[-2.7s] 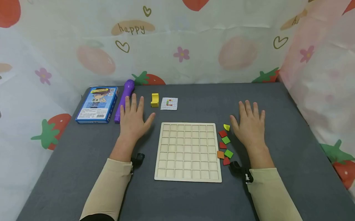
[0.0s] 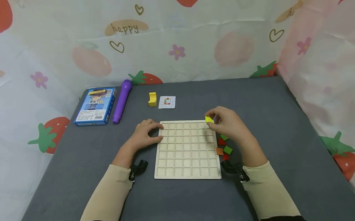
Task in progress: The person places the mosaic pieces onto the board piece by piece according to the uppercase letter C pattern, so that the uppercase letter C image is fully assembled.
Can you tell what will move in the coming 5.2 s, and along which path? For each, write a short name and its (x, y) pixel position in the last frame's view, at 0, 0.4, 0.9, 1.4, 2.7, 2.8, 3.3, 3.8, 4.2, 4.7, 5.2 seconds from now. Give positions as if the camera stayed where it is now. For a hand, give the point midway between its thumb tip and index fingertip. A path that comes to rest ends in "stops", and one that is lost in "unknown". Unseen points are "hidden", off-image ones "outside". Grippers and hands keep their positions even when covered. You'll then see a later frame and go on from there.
yellow quarter-circle tile: (209, 120) (200, 126) (193, 133) stops
red square tile: (221, 130) (221, 130) (221, 130) (221, 130) (221, 130) (221, 130) (221, 130) (221, 126) (210, 118) (186, 131) (186, 133)
right hand: (203, 120) (194, 126) (189, 132) (190, 132) (220, 135) (220, 135) (217, 128) (216, 125) (206, 120) (184, 131) (184, 133)

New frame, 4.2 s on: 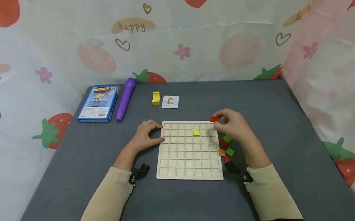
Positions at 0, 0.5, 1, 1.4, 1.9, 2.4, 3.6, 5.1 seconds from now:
red square tile: (214, 119) (189, 131) stops
yellow quarter-circle tile: (228, 125) (228, 125) (228, 125) (228, 125) (228, 125) (227, 126) (187, 129) (182, 133)
right hand: (209, 121) (187, 131) (187, 133) (191, 128) (214, 121) (221, 124) (186, 130) (188, 126)

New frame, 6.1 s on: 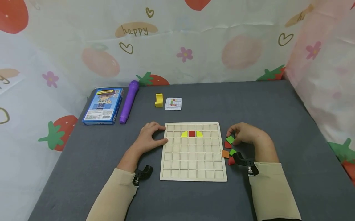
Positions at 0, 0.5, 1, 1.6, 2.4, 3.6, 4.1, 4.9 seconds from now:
green square tile: (230, 139) (226, 129) (201, 129) (185, 141) stops
green square tile: (233, 152) (233, 152) (233, 152) (233, 152) (233, 152) (233, 152) (235, 151) (227, 137)
right hand: (224, 139) (219, 130) (197, 130) (182, 141) (184, 142) (226, 149) (229, 150) (220, 137)

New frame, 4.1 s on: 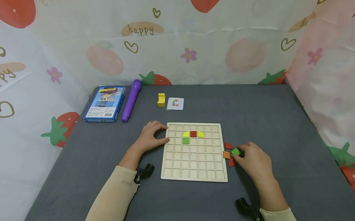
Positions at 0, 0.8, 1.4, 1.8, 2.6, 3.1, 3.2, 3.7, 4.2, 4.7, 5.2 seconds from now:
green square tile: (236, 152) (229, 138) (200, 135) (186, 145) (185, 148) stops
right hand: (230, 151) (222, 138) (196, 136) (183, 144) (182, 149) (198, 146) (204, 143) (221, 144) (225, 139) (222, 141) (222, 139)

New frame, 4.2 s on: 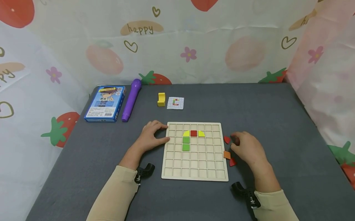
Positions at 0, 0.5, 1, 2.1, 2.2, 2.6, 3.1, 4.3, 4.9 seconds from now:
red quarter-circle tile: (227, 140) (228, 141) (228, 140) (186, 155) stops
orange square tile: (227, 155) (227, 155) (227, 155) (227, 155) (227, 155) (227, 155) (227, 155) (225, 148) (196, 157)
right hand: (226, 138) (222, 140) (222, 138) (183, 155) (183, 155) (183, 157) (187, 152) (218, 147) (193, 154)

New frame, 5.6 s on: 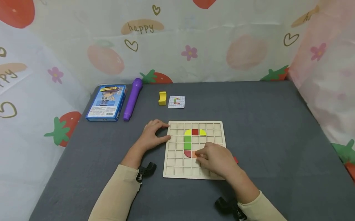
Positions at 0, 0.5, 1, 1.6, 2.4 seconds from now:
red quarter-circle tile: (236, 160) (236, 160) (236, 158) (235, 155) (215, 153)
right hand: (194, 153) (227, 155) (228, 155) (229, 150) (209, 152)

